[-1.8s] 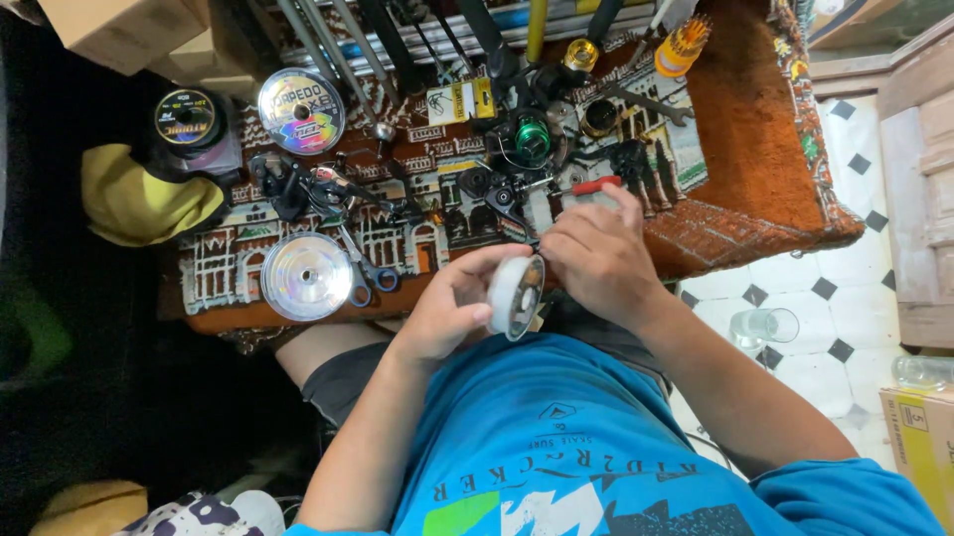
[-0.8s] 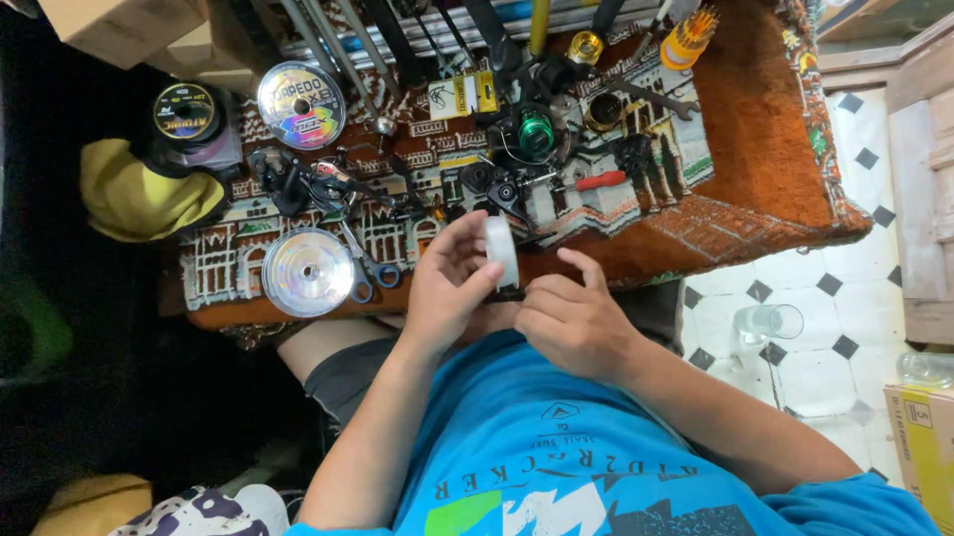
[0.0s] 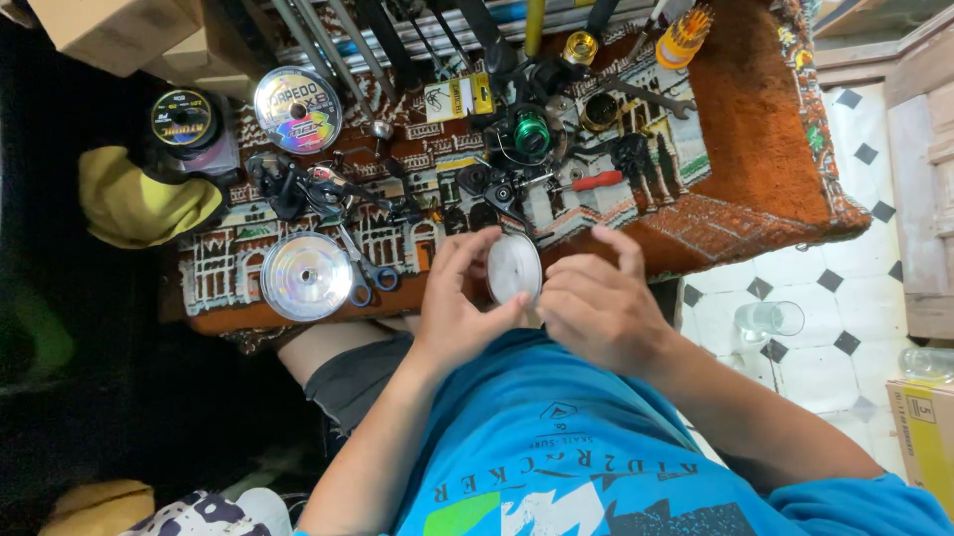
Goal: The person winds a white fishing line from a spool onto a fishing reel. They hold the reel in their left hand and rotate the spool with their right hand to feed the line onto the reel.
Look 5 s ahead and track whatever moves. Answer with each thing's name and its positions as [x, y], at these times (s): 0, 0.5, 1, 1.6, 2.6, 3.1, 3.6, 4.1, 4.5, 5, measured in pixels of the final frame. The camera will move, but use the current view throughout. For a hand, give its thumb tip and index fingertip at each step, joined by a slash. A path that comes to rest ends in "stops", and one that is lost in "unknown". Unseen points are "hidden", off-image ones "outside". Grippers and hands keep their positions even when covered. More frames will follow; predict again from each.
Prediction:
small spool of white fishing line: [514, 270] [511, 261] [509, 271] [530, 298] [496, 260] [513, 294] [528, 294] [504, 256] [506, 286] [536, 306]
left hand: [528, 297]/[498, 231] [527, 287]/[489, 221] [502, 297]/[516, 229] [524, 334]/[530, 252] [480, 274]/[492, 218] [501, 321]/[520, 248] [529, 312]/[525, 251] [519, 278]/[486, 224] [481, 302]/[513, 240] [535, 331]/[537, 260]
right hand: [533, 305]/[538, 304] [514, 327]/[519, 326] [521, 284]/[530, 283] [537, 225]/[545, 227] [509, 289]/[520, 289] [535, 244]/[540, 248] [538, 267]/[545, 264] [519, 312]/[527, 315] [524, 278]/[536, 281] [548, 232]/[560, 235]

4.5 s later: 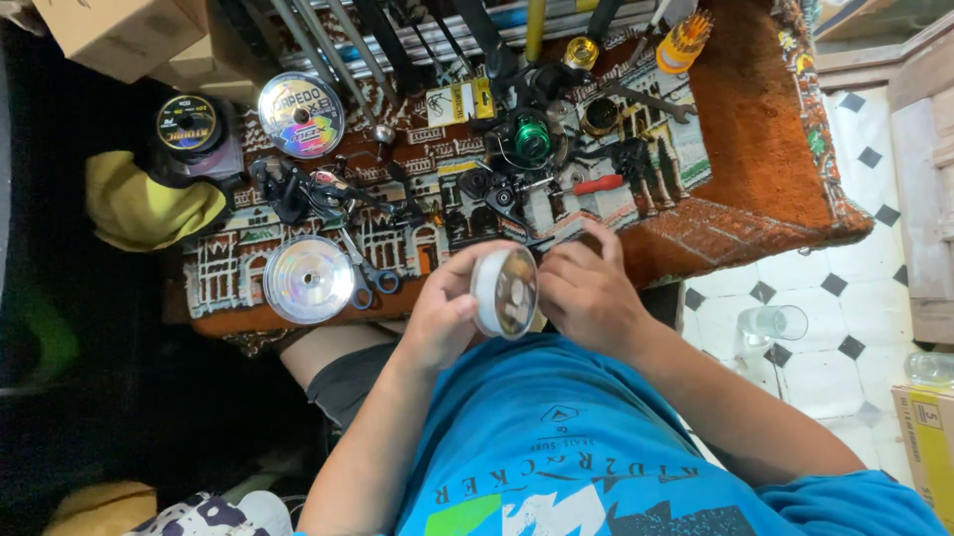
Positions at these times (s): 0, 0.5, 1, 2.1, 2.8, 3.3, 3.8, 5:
small spool of white fishing line: [505, 290] [536, 310] [524, 283] [507, 263] [505, 265] [500, 266] [515, 304] [497, 259]
left hand: [480, 306]/[513, 244] [534, 335]/[537, 264] [534, 318]/[514, 241] [519, 285]/[487, 228] [519, 285]/[485, 230] [492, 286]/[495, 228] [500, 324]/[527, 258] [507, 279]/[479, 227]
right hand: [524, 282]/[536, 285] [548, 236]/[560, 239] [546, 297]/[549, 297] [506, 333]/[512, 330] [509, 328]/[517, 331] [511, 302]/[523, 305] [538, 255]/[546, 254] [505, 319]/[511, 319]

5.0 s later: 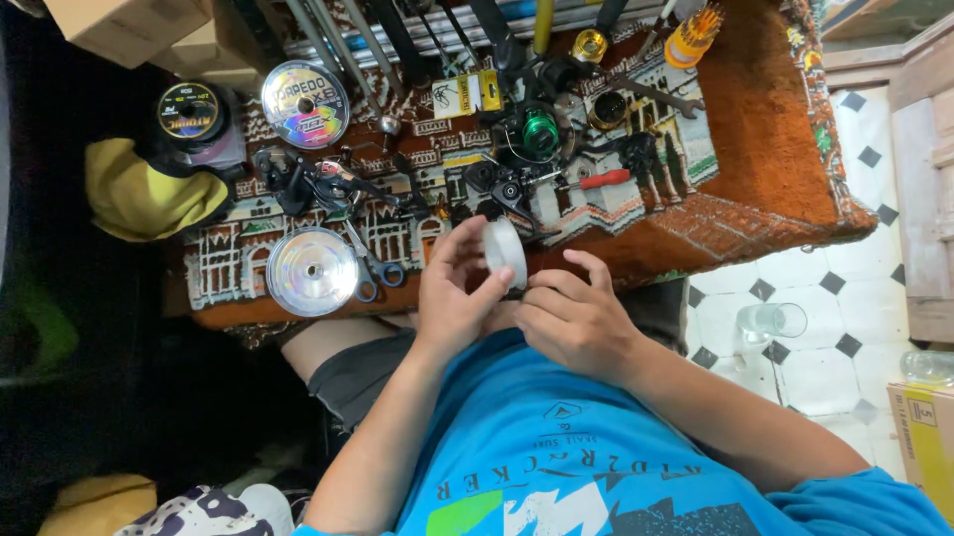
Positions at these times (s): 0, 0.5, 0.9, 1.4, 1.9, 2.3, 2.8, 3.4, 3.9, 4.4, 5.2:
small spool of white fishing line: [504, 253] [507, 267] [521, 265] [508, 256] [539, 290] [506, 248] [515, 263] [540, 290] [514, 253] [521, 284] [511, 273]
left hand: [514, 273]/[485, 220] [482, 273]/[514, 227] [533, 282]/[506, 231] [483, 258]/[503, 220] [539, 303]/[539, 250] [503, 251]/[486, 219] [481, 251]/[516, 225] [538, 298]/[538, 252] [520, 261]/[493, 220] [489, 281]/[531, 245] [483, 270]/[519, 229]
right hand: [512, 313]/[518, 313] [532, 251]/[544, 255] [531, 278]/[536, 281] [525, 276]/[539, 282] [553, 236]/[556, 240] [518, 299]/[525, 295] [543, 261]/[548, 260] [560, 236]/[567, 238] [524, 306]/[532, 312] [555, 253]/[562, 262] [533, 260]/[545, 269]

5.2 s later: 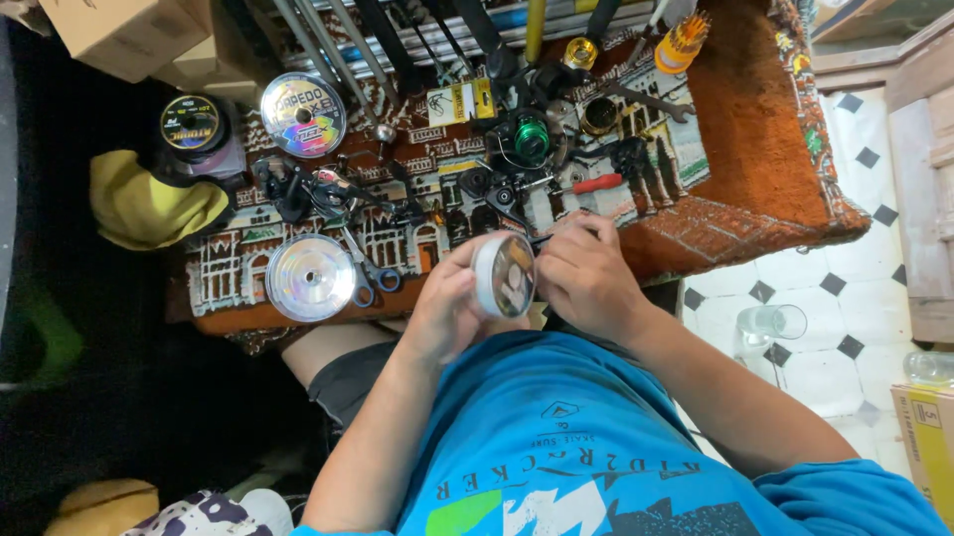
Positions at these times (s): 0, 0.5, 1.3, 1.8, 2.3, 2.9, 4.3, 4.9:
small spool of white fishing line: [504, 275] [518, 275] [525, 278] [496, 256] [525, 290] [518, 271] [515, 263] [497, 265]
left hand: [475, 272]/[512, 232] [528, 290]/[509, 238] [537, 299]/[520, 236] [485, 252]/[478, 228] [528, 310]/[528, 242] [538, 301]/[512, 231] [536, 285]/[507, 221] [488, 265]/[496, 223]
right hand: [526, 263]/[538, 271] [528, 266]/[536, 266] [536, 270]/[545, 269] [511, 310]/[528, 317] [538, 238]/[545, 237] [547, 267]/[553, 269] [526, 314]/[532, 315] [507, 312]/[517, 317]

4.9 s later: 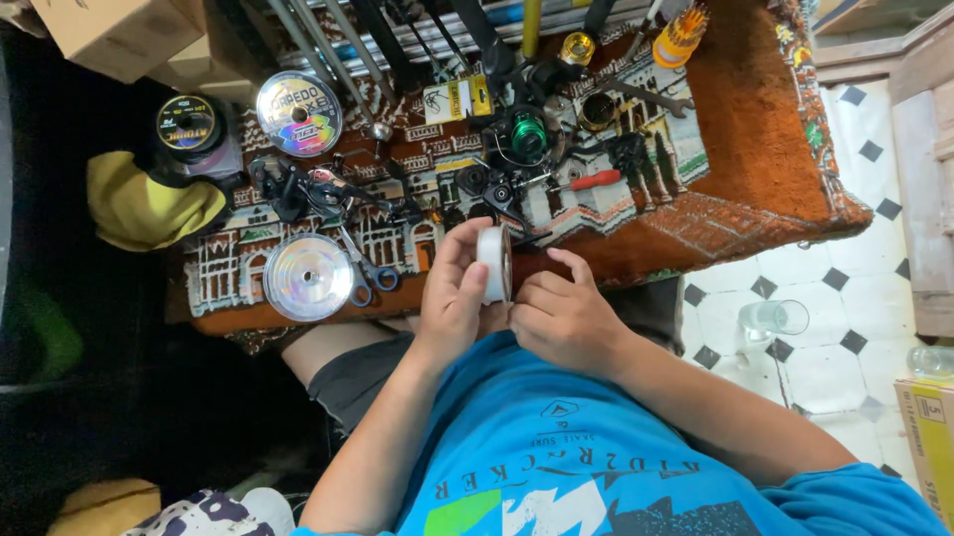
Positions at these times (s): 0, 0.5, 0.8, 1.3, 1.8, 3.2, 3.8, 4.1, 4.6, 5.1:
small spool of white fishing line: [493, 264] [528, 300] [523, 274] [532, 301] [512, 268] [519, 276] [503, 255] [507, 272] [511, 250] [529, 298]
left hand: [484, 264]/[493, 221] [538, 324]/[538, 254] [530, 295]/[518, 234] [527, 321]/[544, 253] [537, 284]/[504, 226] [540, 295]/[512, 238] [525, 282]/[487, 229] [487, 281]/[505, 241] [535, 283]/[490, 220] [539, 337]/[533, 254]
right hand: [504, 310]/[515, 315] [552, 246]/[562, 246] [513, 310]/[529, 315] [549, 234]/[553, 232] [527, 304]/[533, 304] [550, 273]/[547, 282] [542, 302]/[545, 314] [529, 285]/[538, 285] [537, 291]/[540, 302] [550, 239]/[552, 246]

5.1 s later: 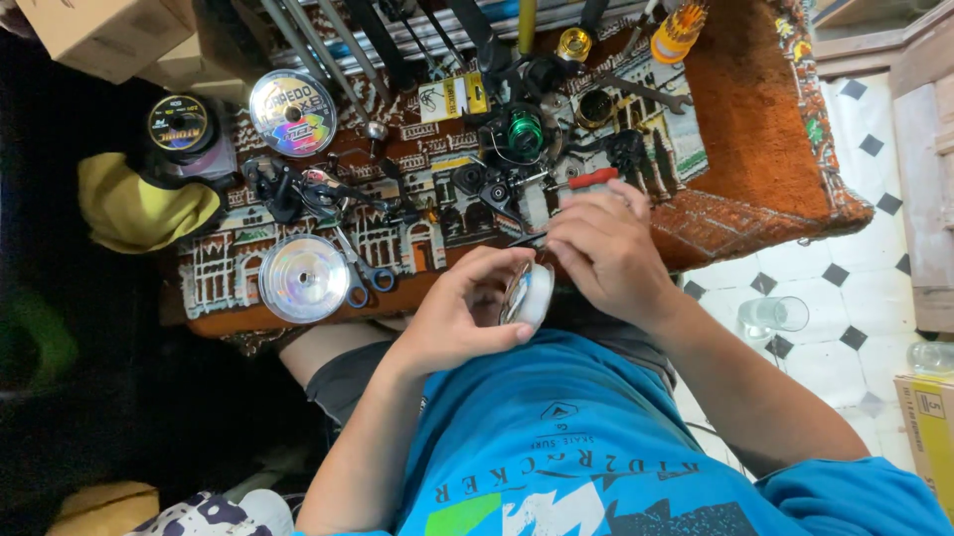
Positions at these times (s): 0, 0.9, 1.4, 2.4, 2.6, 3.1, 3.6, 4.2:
small spool of white fishing line: [526, 298] [525, 290] [499, 251] [536, 315] [530, 296] [505, 261] [514, 269] [538, 302]
left hand: [536, 337]/[530, 252] [535, 340]/[525, 246] [531, 288]/[481, 223] [534, 356]/[546, 276] [545, 350]/[538, 248] [529, 302]/[495, 218] [536, 313]/[504, 220] [547, 362]/[543, 253]
right hand: [546, 238]/[549, 245] [543, 227]/[555, 233] [528, 287]/[537, 300] [558, 264]/[561, 278] [540, 271]/[544, 277] [544, 297]/[545, 299] [509, 311]/[524, 307] [538, 273]/[542, 268]

